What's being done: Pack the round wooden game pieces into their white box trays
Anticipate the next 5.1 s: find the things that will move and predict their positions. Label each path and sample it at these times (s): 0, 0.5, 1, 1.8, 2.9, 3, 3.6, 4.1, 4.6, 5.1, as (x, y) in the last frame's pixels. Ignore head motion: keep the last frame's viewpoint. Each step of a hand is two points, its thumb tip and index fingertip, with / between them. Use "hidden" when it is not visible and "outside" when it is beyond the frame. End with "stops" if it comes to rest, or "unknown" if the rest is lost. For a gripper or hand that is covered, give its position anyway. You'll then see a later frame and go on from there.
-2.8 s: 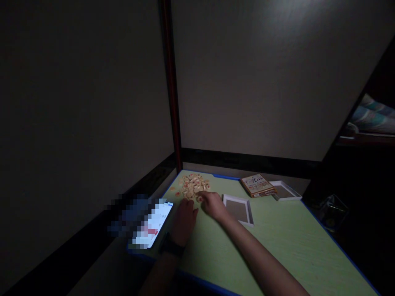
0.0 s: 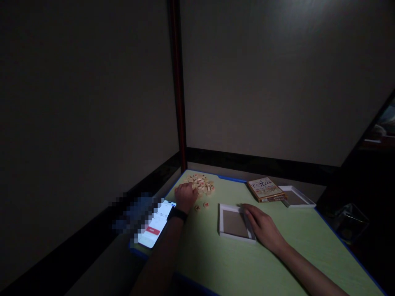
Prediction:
left hand: (194, 189)/(192, 187) (194, 188)/(194, 185) (204, 198)/(206, 195) (202, 190)/(202, 192) (193, 190)/(197, 185) (191, 189)/(196, 184) (195, 192)/(199, 186) (195, 190)/(196, 187) (190, 186)/(193, 186) (197, 190)/(200, 190)
right hand: (246, 212)/(239, 208) (244, 214)/(238, 210) (244, 214)/(238, 209) (244, 215)/(238, 211) (244, 214)/(238, 211) (240, 208)/(234, 203) (205, 189)/(199, 189) (210, 191)/(203, 185) (215, 188)/(208, 186) (212, 190)/(207, 189)

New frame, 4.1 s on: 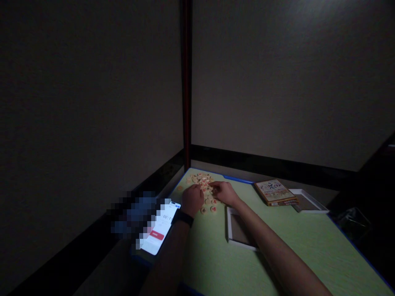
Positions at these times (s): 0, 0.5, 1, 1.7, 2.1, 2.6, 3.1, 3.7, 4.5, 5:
left hand: (200, 191)/(201, 187) (196, 186)/(198, 186) (202, 191)/(206, 190) (202, 193)/(206, 189) (203, 193)/(207, 190) (199, 193)/(199, 192) (201, 195)/(201, 196) stops
right hand: (216, 192)/(208, 185) (221, 189)/(214, 186) (218, 190)/(212, 190) (217, 187)/(216, 191) (220, 185)/(215, 186) (227, 195)/(220, 195) (213, 200)/(210, 201) (215, 203)/(209, 199) (212, 193)/(210, 186) (214, 190)/(209, 191)

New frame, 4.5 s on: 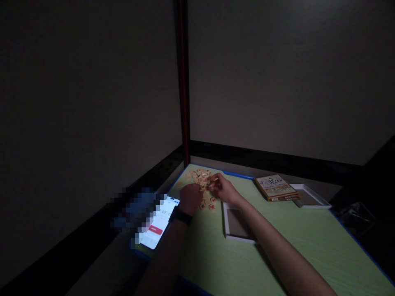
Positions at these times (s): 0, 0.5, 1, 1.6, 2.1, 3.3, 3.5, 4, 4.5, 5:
round wooden game piece: hidden hidden hidden hidden hidden hidden hidden (228, 190) (227, 205) (229, 209)
left hand: (201, 191)/(199, 193) (202, 191)/(201, 192) (192, 186)/(194, 185) (189, 186)/(192, 184) (194, 187)/(195, 187) (198, 186)/(201, 186) (206, 187)/(208, 187) (224, 206)/(227, 204) (223, 207)/(226, 209) (223, 207)/(227, 208)
right hand: (210, 188)/(208, 181) (212, 186)/(208, 186) (212, 192)/(207, 193) (207, 178)/(204, 179) (205, 179)/(206, 178) (207, 179)/(208, 177) (207, 179)/(208, 176) (230, 192)/(227, 194) (232, 210)/(228, 211) (234, 212)/(230, 209)

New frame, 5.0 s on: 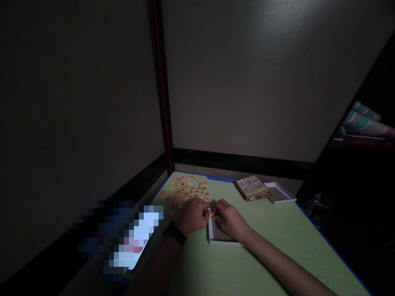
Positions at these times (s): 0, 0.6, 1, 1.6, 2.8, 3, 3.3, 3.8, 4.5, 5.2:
round wooden game piece: hidden hidden hidden hidden (216, 202) (214, 210) stops
left hand: (207, 212)/(210, 213) (204, 204)/(207, 204) (182, 176)/(183, 175) (183, 177)/(184, 175) (211, 204)/(218, 197) (202, 197)/(208, 196) (204, 203)/(207, 206) (205, 206)/(209, 210) (205, 204)/(210, 207) (182, 187)/(183, 185)
right hand: (217, 216)/(213, 214) (223, 198)/(223, 200) (229, 192)/(229, 200) (229, 192)/(230, 201) (221, 206)/(215, 202) (219, 212)/(213, 211) (216, 215)/(211, 214) (215, 215)/(210, 214) (214, 215)/(211, 213) (229, 193)/(228, 200)

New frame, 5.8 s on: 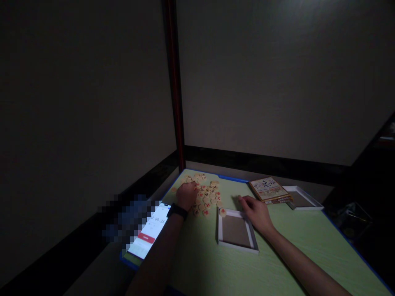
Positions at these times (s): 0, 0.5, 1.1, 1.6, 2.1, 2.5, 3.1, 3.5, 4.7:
left hand: (196, 190)/(196, 187) (194, 181)/(193, 178) (193, 188)/(198, 185) (194, 190)/(199, 186) (198, 191)/(199, 186) (187, 198)/(188, 200) (190, 209)/(192, 210) (188, 208)/(194, 206) (188, 209)/(191, 209)
right hand: (239, 196)/(239, 205) (239, 197)/(239, 206) (238, 197)/(238, 206) (238, 198)/(238, 207) (238, 198)/(239, 208) (236, 195)/(234, 200) (203, 208)/(198, 208) (206, 206)/(197, 205) (199, 198)/(196, 199)

